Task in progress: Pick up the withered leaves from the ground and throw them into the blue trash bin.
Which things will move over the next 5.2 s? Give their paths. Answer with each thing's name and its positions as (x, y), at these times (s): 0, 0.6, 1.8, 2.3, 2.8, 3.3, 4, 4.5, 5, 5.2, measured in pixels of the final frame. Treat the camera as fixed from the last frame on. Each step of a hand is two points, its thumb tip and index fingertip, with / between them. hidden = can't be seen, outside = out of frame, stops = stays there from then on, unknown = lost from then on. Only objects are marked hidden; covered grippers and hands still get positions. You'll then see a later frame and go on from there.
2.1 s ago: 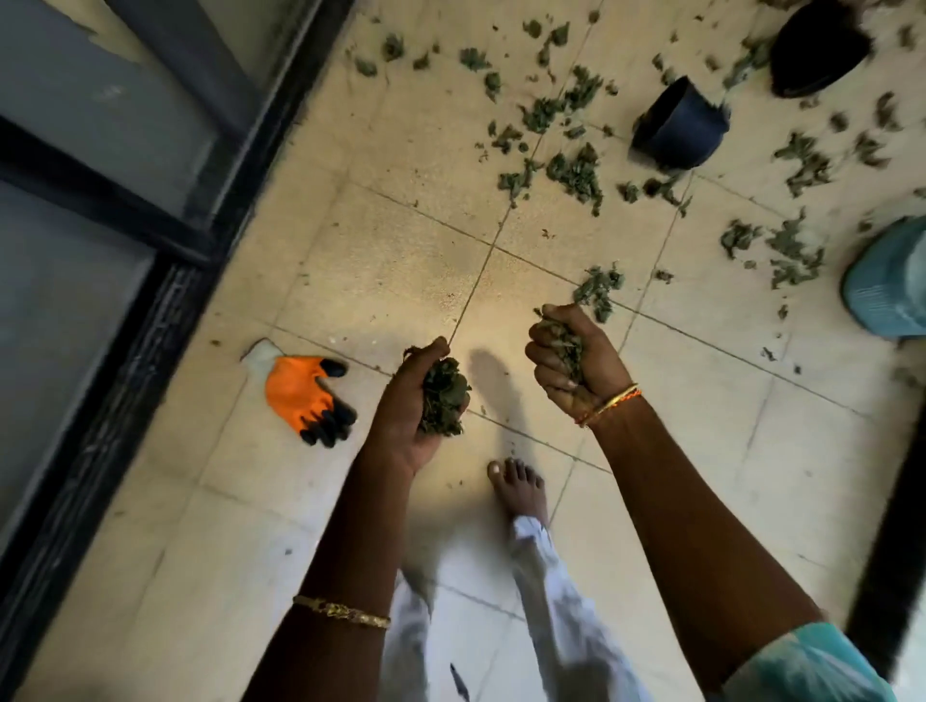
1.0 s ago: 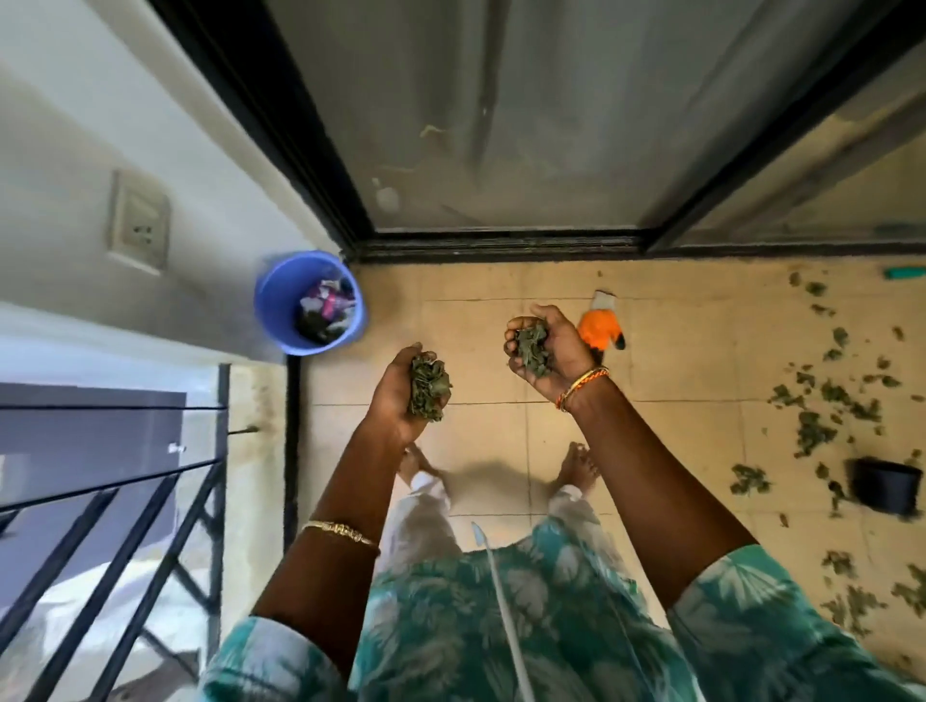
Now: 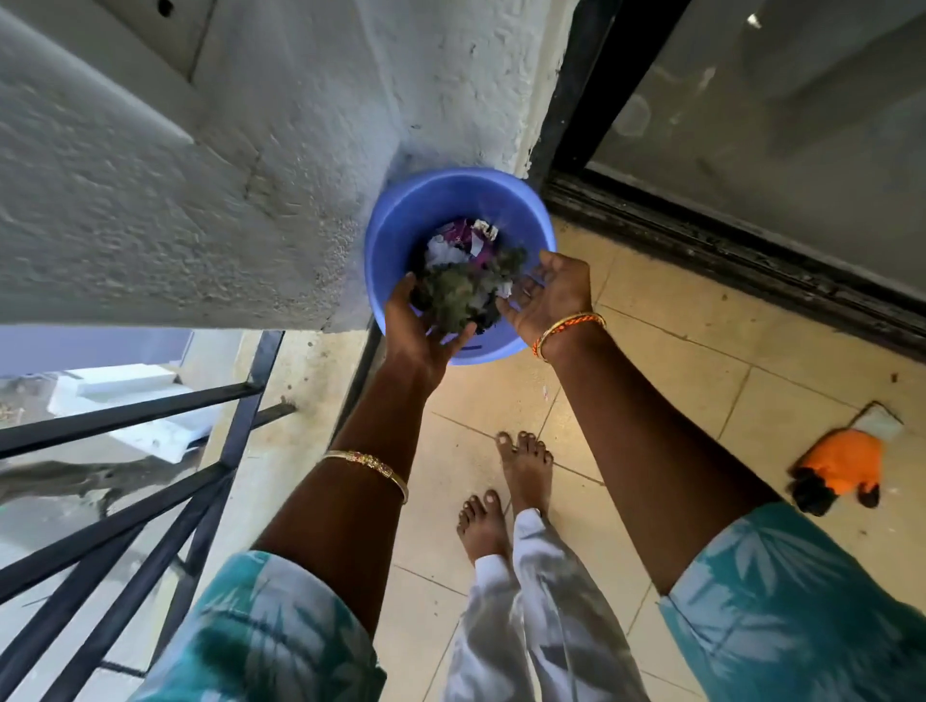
small handful of withered leaves: (502, 272) (512, 294) hidden hidden hidden hidden hidden hidden hidden hidden
left hand: (423, 277)/(443, 281) (489, 354)/(486, 354) unknown
right hand: (534, 257)/(524, 257) (626, 338)/(618, 376) unknown

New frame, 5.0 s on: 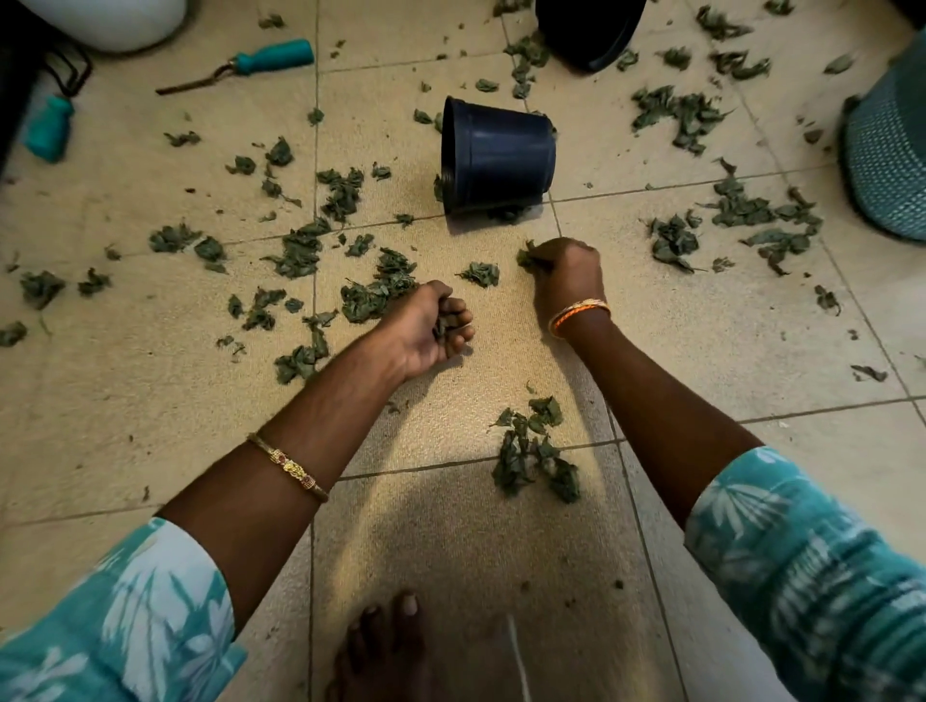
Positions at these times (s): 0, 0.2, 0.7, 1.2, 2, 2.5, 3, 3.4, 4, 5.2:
bunch of withered green leaves: (532, 450) (532, 450) (532, 450) (532, 450) (519, 453) (465, 367) (464, 352) (437, 363) (469, 358) (413, 369)
left hand: (448, 292)/(465, 308) (461, 286)/(497, 317) (428, 302)/(430, 321) (448, 321)/(470, 332) (473, 343)/(486, 361) (469, 326)/(490, 357) (465, 340)/(475, 348) (449, 342)/(455, 358) (469, 314)/(489, 356) (422, 329)/(447, 356)
right hand: (544, 260)/(537, 251) (525, 274)/(526, 257) (498, 291)/(480, 260) (507, 310)/(500, 305) (496, 426)/(511, 394) (507, 340)/(502, 325) (519, 363)/(502, 345) (513, 424)/(505, 412) (490, 328)/(475, 327) (469, 338)/(468, 330)

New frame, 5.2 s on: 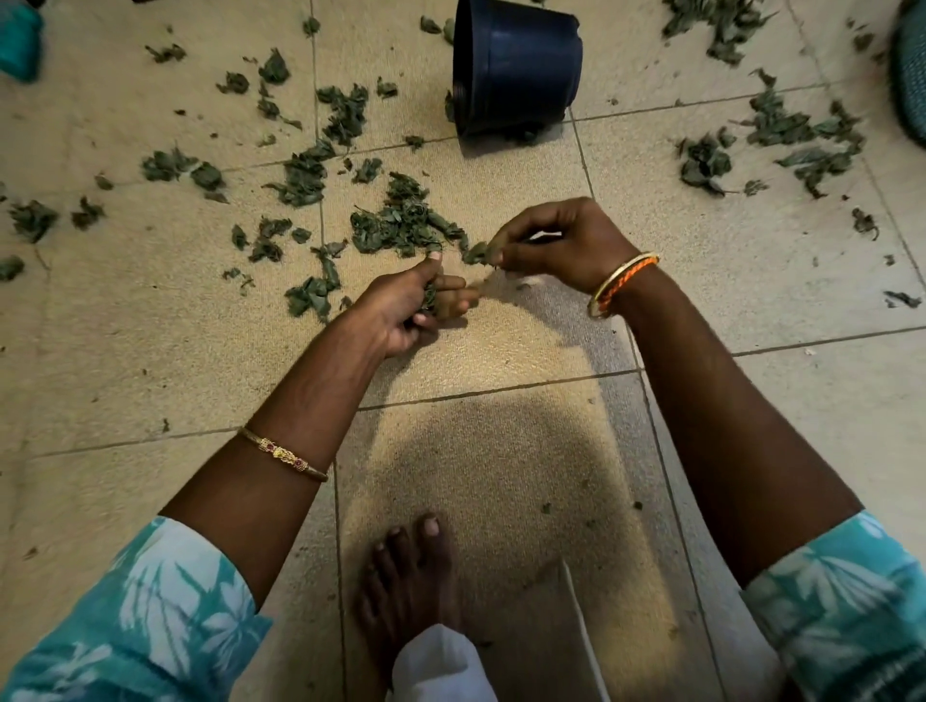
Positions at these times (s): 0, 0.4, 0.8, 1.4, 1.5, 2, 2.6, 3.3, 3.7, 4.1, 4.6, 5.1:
bunch of withered green leaves: (430, 300) (431, 302) (399, 238) (324, 265) (326, 264) (308, 154) (231, 288) (224, 307) (233, 319) (212, 335) (173, 363) (205, 355)
elongated clump of withered leaves: (402, 220) (402, 220) (402, 220) (403, 181) (404, 177) (401, 204) stops
left hand: (437, 258)/(464, 287) (445, 257)/(457, 272) (392, 184)/(401, 215) (337, 223)/(326, 233) (338, 214)/(332, 229) (275, 122)/(321, 156) (231, 260)/(235, 266) (232, 274)/(222, 287) (233, 282)/(242, 277) (208, 293)/(222, 279) (168, 334)/(157, 341) (205, 334)/(219, 316)
right hand: (490, 262)/(488, 254) (440, 280)/(422, 234) (422, 183)/(417, 160) (448, 158)/(433, 135) (440, 147)/(429, 126) (310, 91)/(297, 94) (338, 162)/(370, 125) (347, 183)/(340, 182) (217, 295)/(185, 286) (176, 303)/(154, 278) (268, 257)/(237, 221) (295, 265)/(264, 264)

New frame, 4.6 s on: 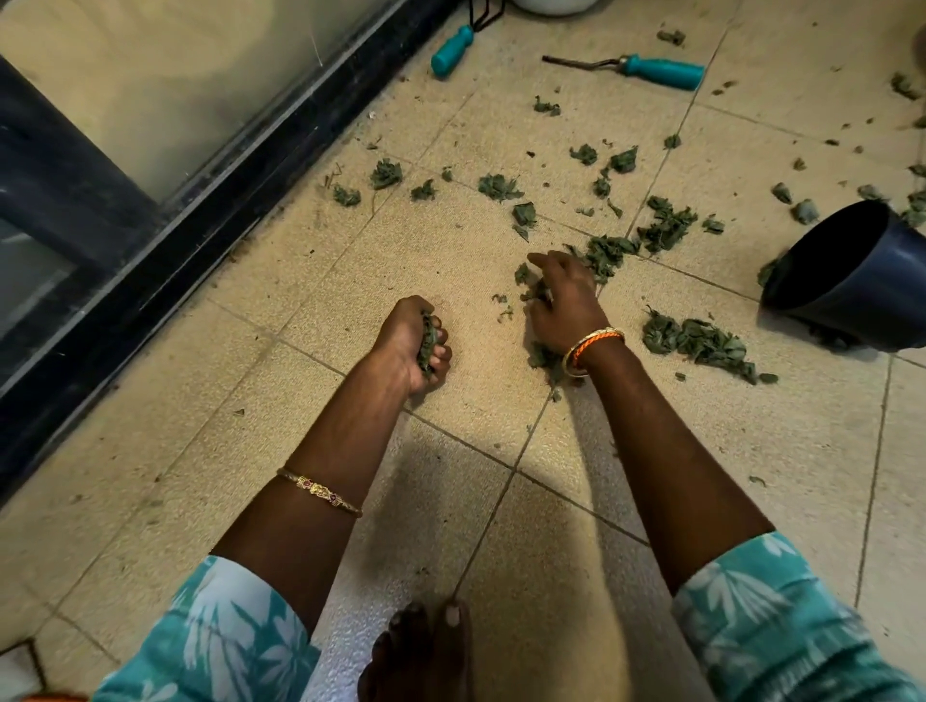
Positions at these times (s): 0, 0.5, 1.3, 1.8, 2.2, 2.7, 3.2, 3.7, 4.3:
bunch of withered green leaves: (428, 346) (451, 354) (464, 369) (467, 387) (495, 380) (441, 365) (459, 384) (437, 385) (427, 386)
left hand: (434, 319)/(433, 324) (459, 337)/(481, 331) (472, 341)/(477, 361) (492, 354)/(505, 359) (495, 323)/(520, 363) (439, 323)/(447, 348) (479, 351)/(469, 364) (456, 351)/(445, 365) (445, 347)/(437, 364)
right hand: (535, 303)/(529, 261) (558, 326)/(534, 310) (532, 382)/(544, 315) (556, 399)/(542, 386) (529, 326)/(520, 305) (509, 302)/(502, 282) (581, 420)/(560, 390) (521, 409)/(569, 371) (528, 424)/(518, 424)

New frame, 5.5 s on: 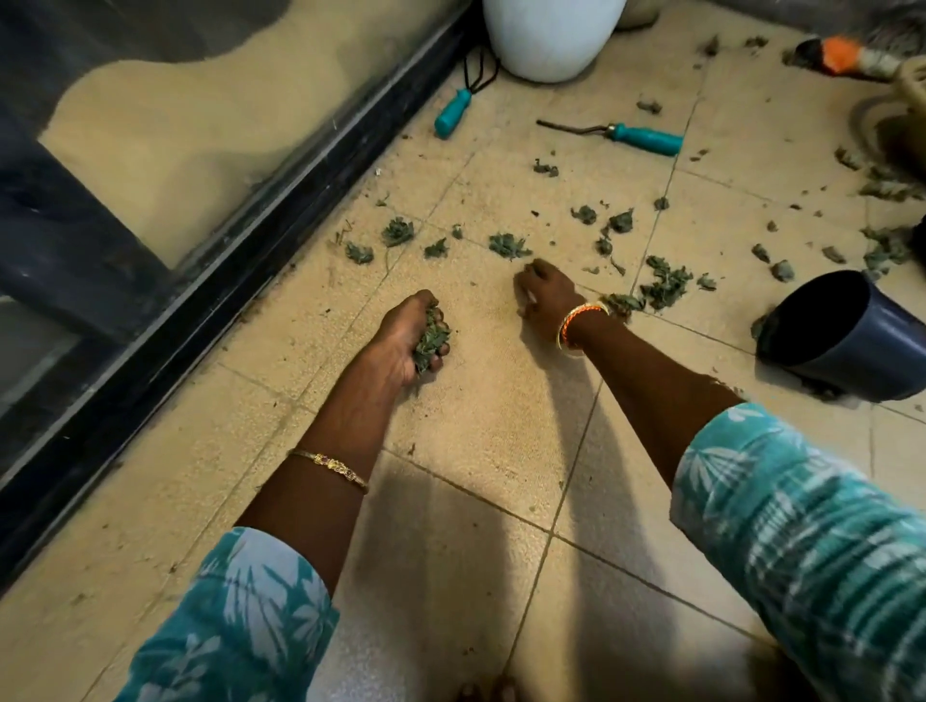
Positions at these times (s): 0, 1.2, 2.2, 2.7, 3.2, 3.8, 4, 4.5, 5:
bunch of withered green leaves: (430, 337) (419, 336) (417, 353) (428, 349) (388, 343) (377, 344) (353, 347) (305, 358) (330, 353)
left hand: (435, 306)/(435, 317) (425, 299)/(431, 312) (420, 316)/(436, 323) (421, 310)/(438, 327) (388, 312)/(394, 323) (367, 290)/(388, 321) (352, 300)/(365, 326) (307, 321)/(327, 330) (321, 305)/(349, 321)
right hand: (524, 310)/(518, 284) (505, 265)/(491, 237) (499, 290)/(492, 285) (446, 325)/(426, 325) (427, 256)/(438, 247) (395, 308)/(372, 301) (390, 302)/(377, 273) (364, 270)/(343, 248) (357, 294)/(352, 273)

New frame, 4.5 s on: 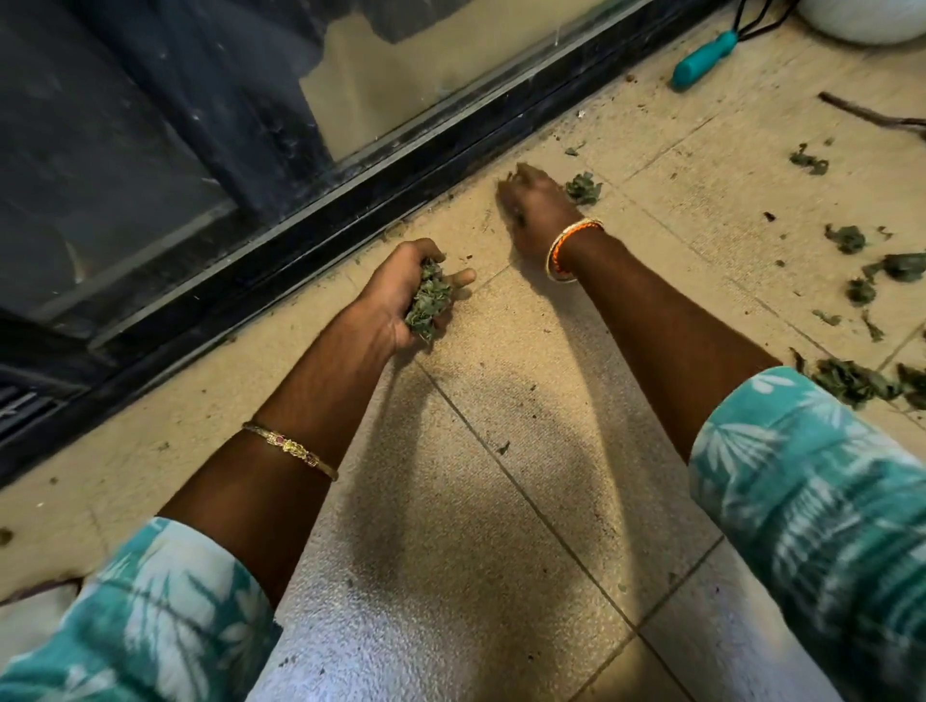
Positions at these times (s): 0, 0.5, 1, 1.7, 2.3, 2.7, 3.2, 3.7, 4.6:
bunch of withered green leaves: (428, 301) (455, 305) (463, 280) (476, 290) (568, 373) (610, 378) (647, 397) (707, 408) (703, 395)
small clump of withered leaves: (914, 384) (914, 384) (914, 384) (914, 384) (914, 384) (914, 384) (914, 384) (914, 384) (897, 356)
left hand: (444, 262)/(461, 279) (465, 249)/(488, 277) (474, 238)/(482, 258) (492, 244)/(496, 264) (635, 290)/(628, 340) (658, 341)/(650, 353) (692, 361)/(698, 381) (764, 362)/(767, 408) (745, 357)/(750, 384)
right hand: (524, 225)/(510, 192) (508, 249)/(514, 223) (541, 186)/(563, 147) (586, 235)/(576, 233) (591, 350)/(611, 319) (757, 359)/(781, 325) (781, 407)/(772, 401) (776, 395)/(774, 357) (892, 371)/(894, 340)

